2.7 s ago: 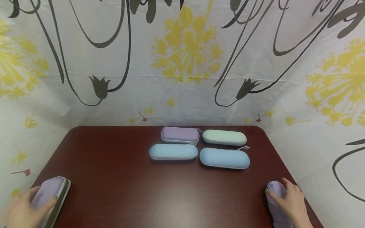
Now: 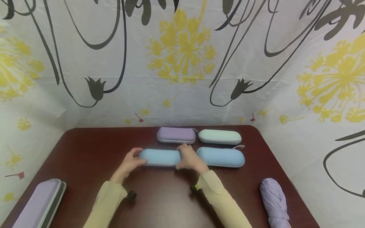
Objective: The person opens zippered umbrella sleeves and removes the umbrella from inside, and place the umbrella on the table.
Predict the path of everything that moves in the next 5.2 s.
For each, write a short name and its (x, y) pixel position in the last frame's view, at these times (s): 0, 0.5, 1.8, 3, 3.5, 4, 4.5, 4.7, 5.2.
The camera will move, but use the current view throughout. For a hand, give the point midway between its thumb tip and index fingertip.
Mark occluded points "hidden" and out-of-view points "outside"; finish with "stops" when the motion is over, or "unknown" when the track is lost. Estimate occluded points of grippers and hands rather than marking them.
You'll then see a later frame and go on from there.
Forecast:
light blue zippered umbrella case: (163, 158) (161, 169) (162, 175) stops
left hand: (148, 156) (145, 167) (148, 175) (148, 175) (148, 175) (148, 175) (148, 176) (148, 177) (146, 181)
right hand: (181, 158) (180, 169) (183, 164) (185, 165) (192, 169) (194, 171) (194, 176) (192, 175) (191, 172)

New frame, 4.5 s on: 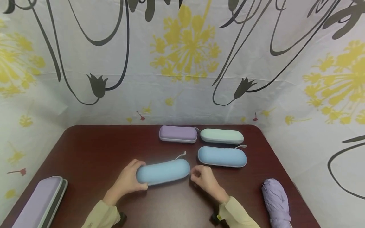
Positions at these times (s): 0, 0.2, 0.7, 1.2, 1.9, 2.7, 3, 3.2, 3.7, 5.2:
left hand: (149, 175) (149, 176) (147, 179) (149, 181) (150, 185) (159, 190) (162, 191) (163, 191) (163, 191) (164, 166)
right hand: (195, 175) (194, 174) (193, 171) (187, 174) (181, 174) (177, 179) (177, 182) (177, 186) (177, 187) (184, 187)

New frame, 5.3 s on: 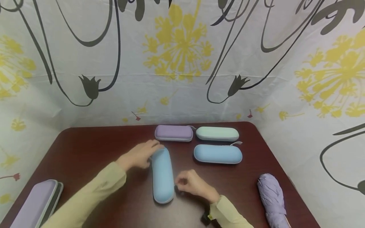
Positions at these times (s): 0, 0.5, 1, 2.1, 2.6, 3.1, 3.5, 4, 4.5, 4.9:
left hand: (160, 157) (161, 158) (158, 163) (152, 168) (149, 173) (149, 174) stops
right hand: (180, 186) (181, 185) (185, 184) (194, 182) (195, 180) (194, 182) (193, 182) (193, 179) stops

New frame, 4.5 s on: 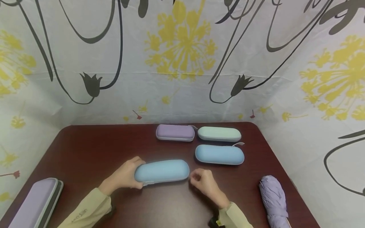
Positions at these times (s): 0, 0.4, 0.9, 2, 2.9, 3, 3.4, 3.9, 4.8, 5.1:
right hand: (194, 178) (194, 177) (193, 177) (195, 176) (195, 177) (195, 176) (196, 173) (192, 175) (183, 176) (182, 178)

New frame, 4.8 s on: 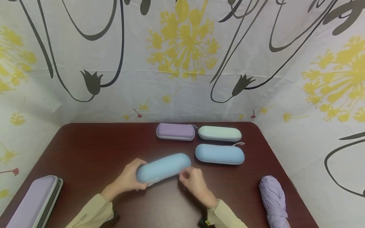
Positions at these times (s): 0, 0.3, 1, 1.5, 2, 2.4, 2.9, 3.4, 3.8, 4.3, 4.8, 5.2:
light blue zippered umbrella case: (163, 169) (163, 170) (163, 169) (163, 170) (163, 171) (164, 172) (163, 175) (161, 177) (158, 177) (157, 177) (154, 177) (152, 176)
left hand: (151, 175) (151, 175) (151, 174) (151, 175) (150, 174) (147, 165) (153, 154) (160, 151) (157, 152) (160, 166) (152, 168) (152, 168)
right hand: (184, 175) (182, 177) (168, 182) (167, 182) (184, 168) (187, 176) (179, 192) (170, 197) (177, 183) (171, 173) (165, 169) (158, 172)

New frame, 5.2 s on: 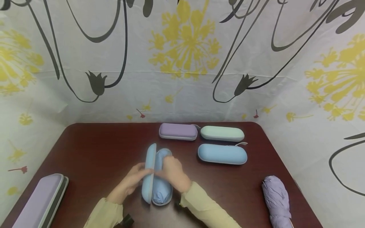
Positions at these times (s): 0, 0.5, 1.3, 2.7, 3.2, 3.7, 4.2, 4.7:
light blue zippered umbrella case: (155, 175) (156, 175) (147, 180) (76, 193) (75, 192) (75, 191) (72, 192) (72, 192)
folded blue umbrella: (163, 177) (165, 176) (180, 179) (257, 201) (256, 201) stops
left hand: (154, 167) (156, 168) (143, 171) (77, 185) unknown
right hand: (161, 171) (164, 167) (181, 166) (260, 188) (259, 188) (250, 175) (209, 146) (195, 131)

